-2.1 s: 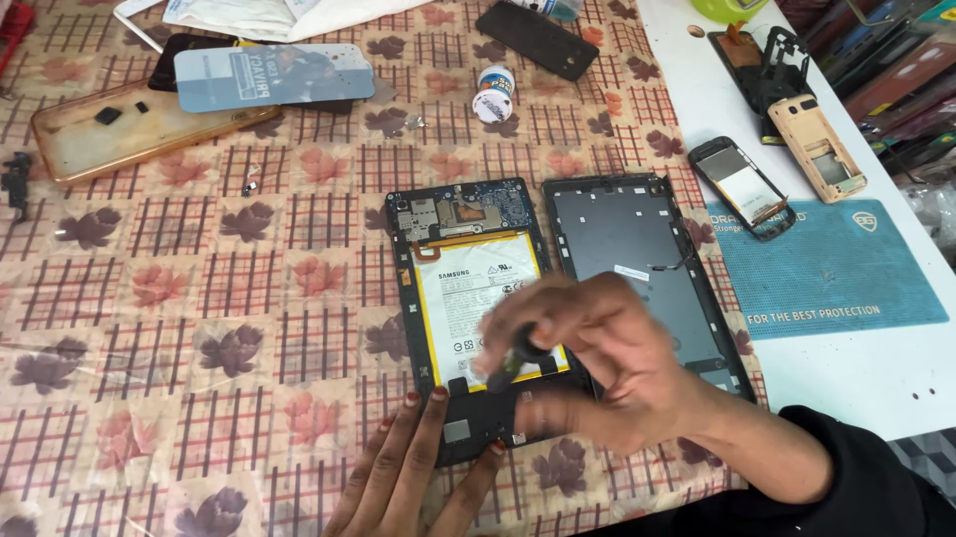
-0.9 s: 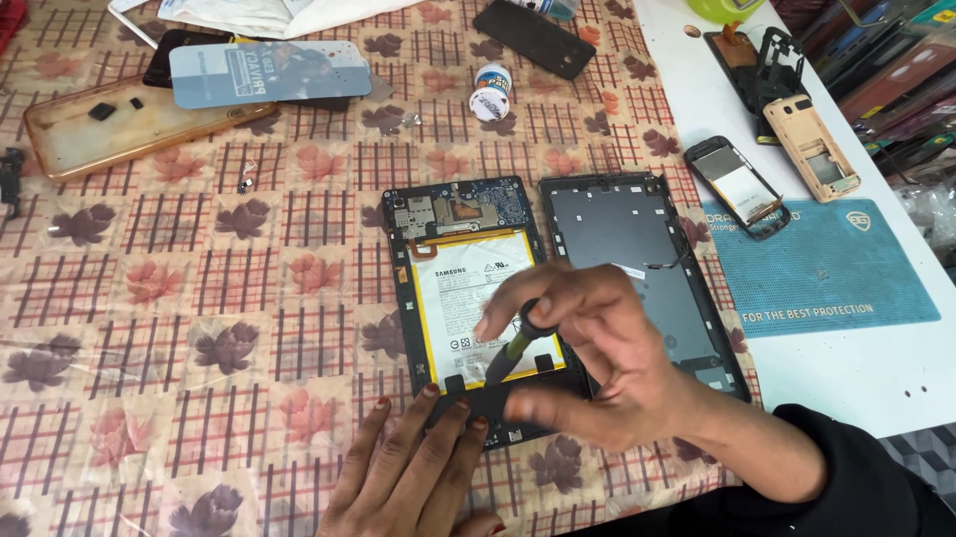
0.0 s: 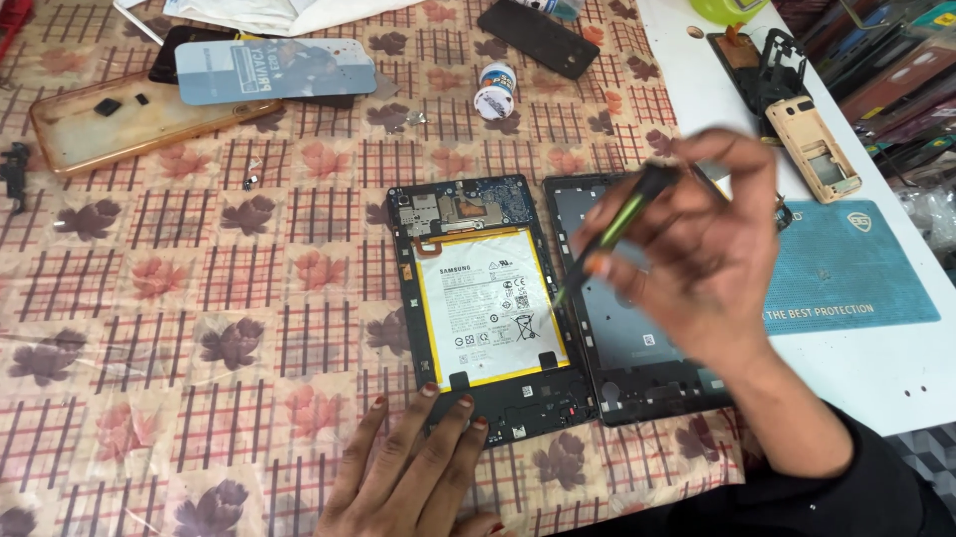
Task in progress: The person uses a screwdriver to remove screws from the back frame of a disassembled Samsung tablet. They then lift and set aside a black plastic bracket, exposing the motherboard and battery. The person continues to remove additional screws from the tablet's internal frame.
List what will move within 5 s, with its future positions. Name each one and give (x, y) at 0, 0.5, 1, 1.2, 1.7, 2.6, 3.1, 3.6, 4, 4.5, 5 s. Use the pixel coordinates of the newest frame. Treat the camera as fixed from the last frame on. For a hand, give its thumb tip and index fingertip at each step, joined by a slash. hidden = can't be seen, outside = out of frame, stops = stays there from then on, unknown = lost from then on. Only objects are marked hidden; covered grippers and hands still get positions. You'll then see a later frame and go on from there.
black and green screwdriver: (612, 233) (614, 207) (633, 173) (610, 238) (511, 375) (537, 443) (532, 423) (545, 424) (541, 417) (549, 405) (578, 381)
left hand: (498, 515)/(467, 431) (497, 515)/(468, 431) (496, 513)/(467, 431) (471, 488)/(454, 435) (434, 466)/(441, 437) (449, 456)/(452, 434) (469, 456)/(466, 445) (480, 459)/(478, 428) (481, 465)/(478, 428) (484, 458)/(475, 429) (483, 469)/(473, 431)
right hand: (605, 249)/(677, 159) (593, 227)/(600, 192) (614, 223)/(607, 199) (567, 283)/(560, 260) (508, 429)/(527, 311) (526, 485)/(535, 455) (550, 447)/(546, 396) (556, 450)/(560, 407) (552, 467)/(584, 392) (548, 437)/(581, 369) (586, 399)/(620, 339)

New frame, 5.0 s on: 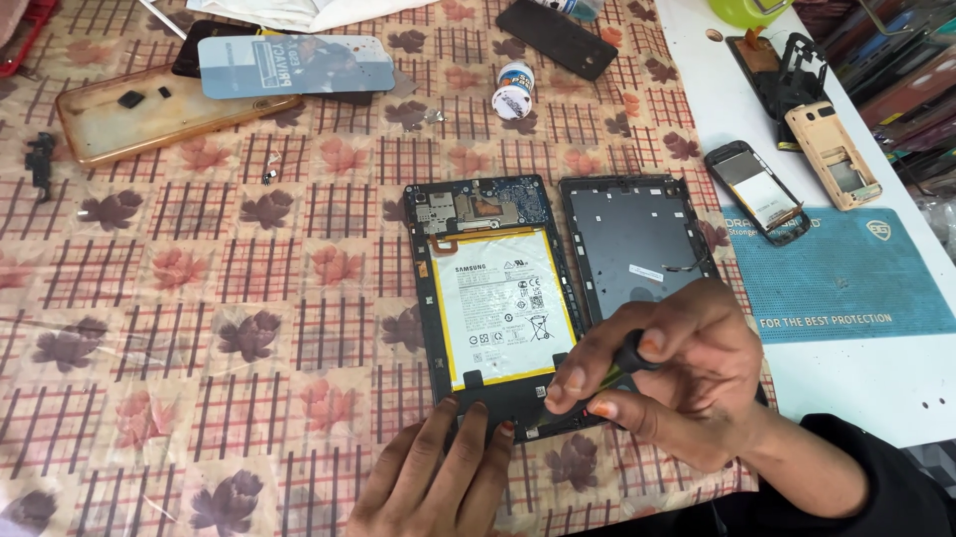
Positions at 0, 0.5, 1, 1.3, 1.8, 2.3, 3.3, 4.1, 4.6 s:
black and green screwdriver: (600, 382) (589, 390) (666, 211) (645, 220) (681, 191) (616, 318) (576, 397) (596, 379) (589, 372)
left hand: (498, 468)/(489, 430) (491, 455)/(491, 429) (502, 459)/(499, 422) stops
right hand: (608, 401)/(646, 341) (595, 414)/(626, 358) (668, 213)/(730, 165) (632, 231)/(657, 173) (638, 218)/(645, 206) (580, 375)/(576, 325) (557, 442)/(590, 362) (608, 397)/(643, 351) (601, 395)/(639, 346)

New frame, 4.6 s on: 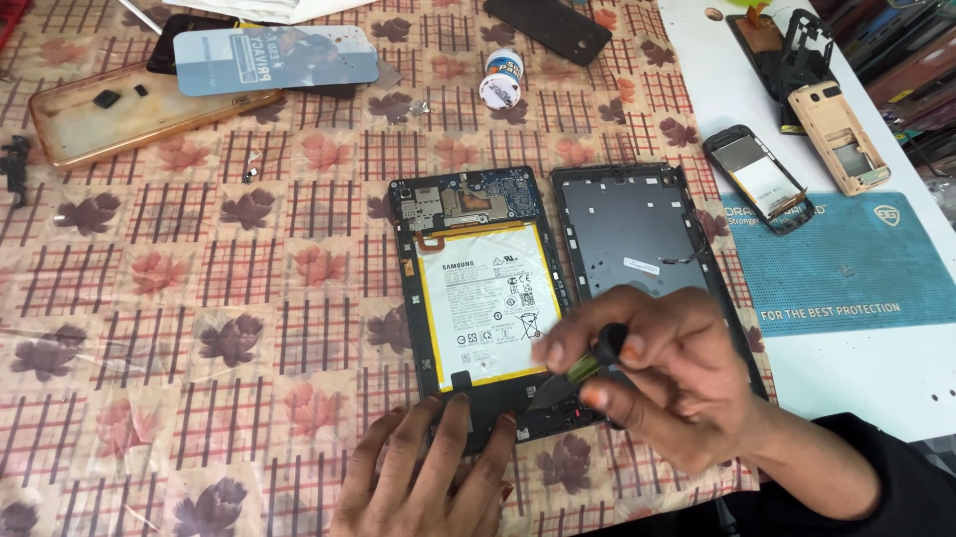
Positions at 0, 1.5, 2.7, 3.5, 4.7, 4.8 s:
black and green screwdriver: (577, 373) (678, 198) (676, 183) (574, 376) (584, 432) (577, 415)
left hand: (495, 464)/(497, 420) (502, 479)/(496, 422) (504, 481)/(497, 422) (506, 487)/(499, 421) (505, 481)/(496, 422) (501, 474)/(495, 418)
right hand: (590, 396)/(626, 347) (664, 206)/(758, 138) (636, 212)/(641, 202) (557, 440)/(565, 311) (565, 471)/(593, 419) (589, 438)/(597, 399)

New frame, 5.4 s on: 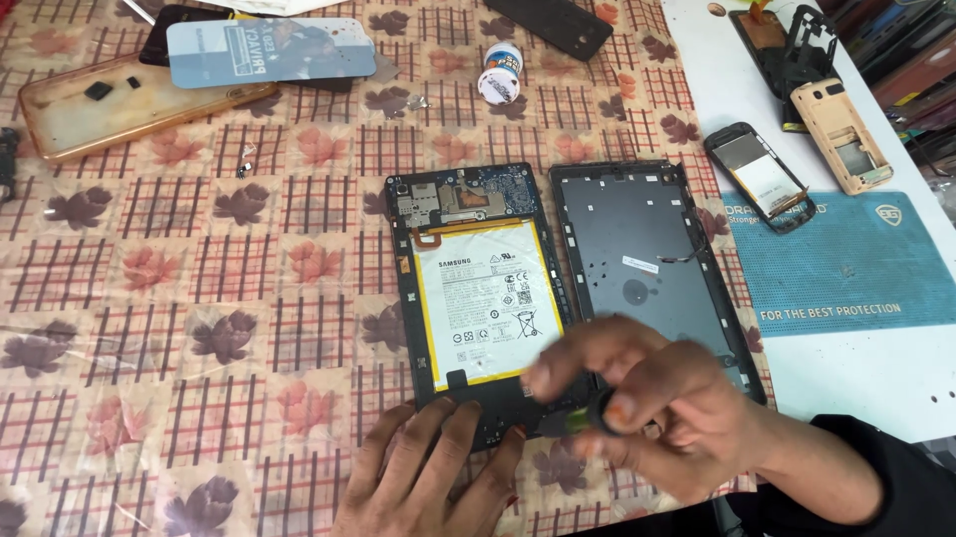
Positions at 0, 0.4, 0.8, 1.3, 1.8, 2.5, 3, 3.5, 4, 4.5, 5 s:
black and green screwdriver: (577, 419) (586, 414) (597, 401) (598, 401) (593, 388) (692, 204) (681, 203) (643, 218) (660, 196) (668, 192) (688, 250)
left hand: (500, 471)/(507, 431) (504, 471)/(509, 434) (508, 468)/(513, 439) (501, 465)/(514, 434) (500, 461)/(514, 436) (500, 462)/(512, 436) (529, 506)/(513, 437) (529, 509)/(510, 435) (530, 519)/(511, 434) (510, 507)/(495, 431) (441, 462)/(423, 418)
right hand: (580, 447)/(607, 407) (580, 453)/(623, 404) (614, 432)/(644, 373) (613, 424)/(634, 365) (609, 414)/(643, 355) (664, 207)/(741, 145) (664, 195)/(727, 123) (602, 233)/(589, 216) (620, 213)/(618, 210) (628, 211)/(630, 211) (629, 254)/(620, 245)

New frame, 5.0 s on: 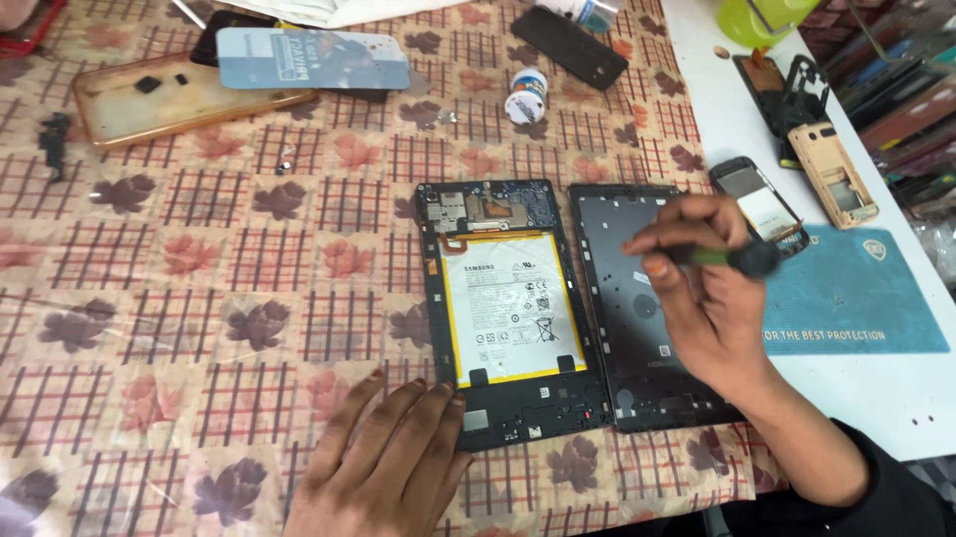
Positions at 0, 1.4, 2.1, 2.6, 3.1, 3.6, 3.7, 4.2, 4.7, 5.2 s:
black and green screwdriver: (702, 257) (481, 355) (478, 358) (461, 347) (466, 366) (471, 363) (472, 366) (469, 352) (475, 353) (484, 350)
left hand: (463, 451)/(447, 408) (448, 459)/(426, 418) (448, 462)/(428, 420) (446, 460)/(427, 420) (448, 456)/(425, 424) (447, 459)/(424, 427) (447, 459)/(421, 428) (450, 457)/(423, 423) (445, 446)/(426, 409) (446, 444)/(429, 401)
right hand: (646, 259)/(638, 251) (449, 394)/(506, 312) (446, 398)/(492, 317) (451, 389)/(457, 299) (471, 427)/(493, 342) (475, 402)/(494, 329) (462, 406)/(492, 336) (467, 404)/(482, 327) (477, 386)/(497, 321) (496, 374)/(521, 315)

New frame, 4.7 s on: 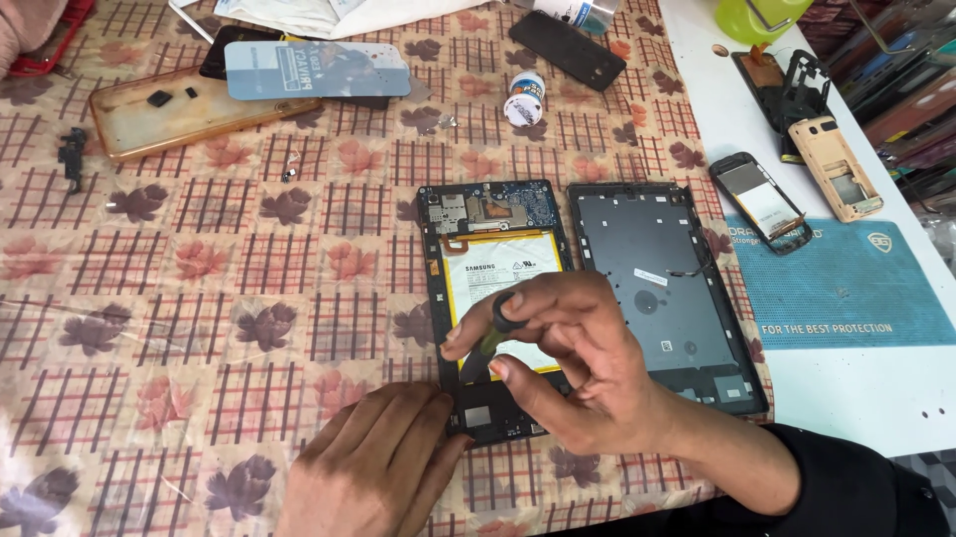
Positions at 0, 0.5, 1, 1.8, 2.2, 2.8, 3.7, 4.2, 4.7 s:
black and green screwdriver: (487, 343) (496, 340) (507, 321) (471, 401) (553, 282) (623, 239) (513, 390) (514, 399) (491, 419)
left hand: (457, 438)/(438, 402) (458, 436)/(441, 394) (451, 432)/(438, 400) (431, 421)/(424, 399) (435, 420)/(431, 398) (443, 424)/(439, 392) (428, 439)/(443, 400) stops
right hand: (489, 376)/(509, 311) (507, 365)/(531, 306) (516, 347)/(524, 278) (483, 376)/(425, 352) (555, 305)/(508, 233) (627, 264)/(591, 191) (516, 427)/(547, 366) (517, 442)/(547, 383) (485, 464)/(514, 407)

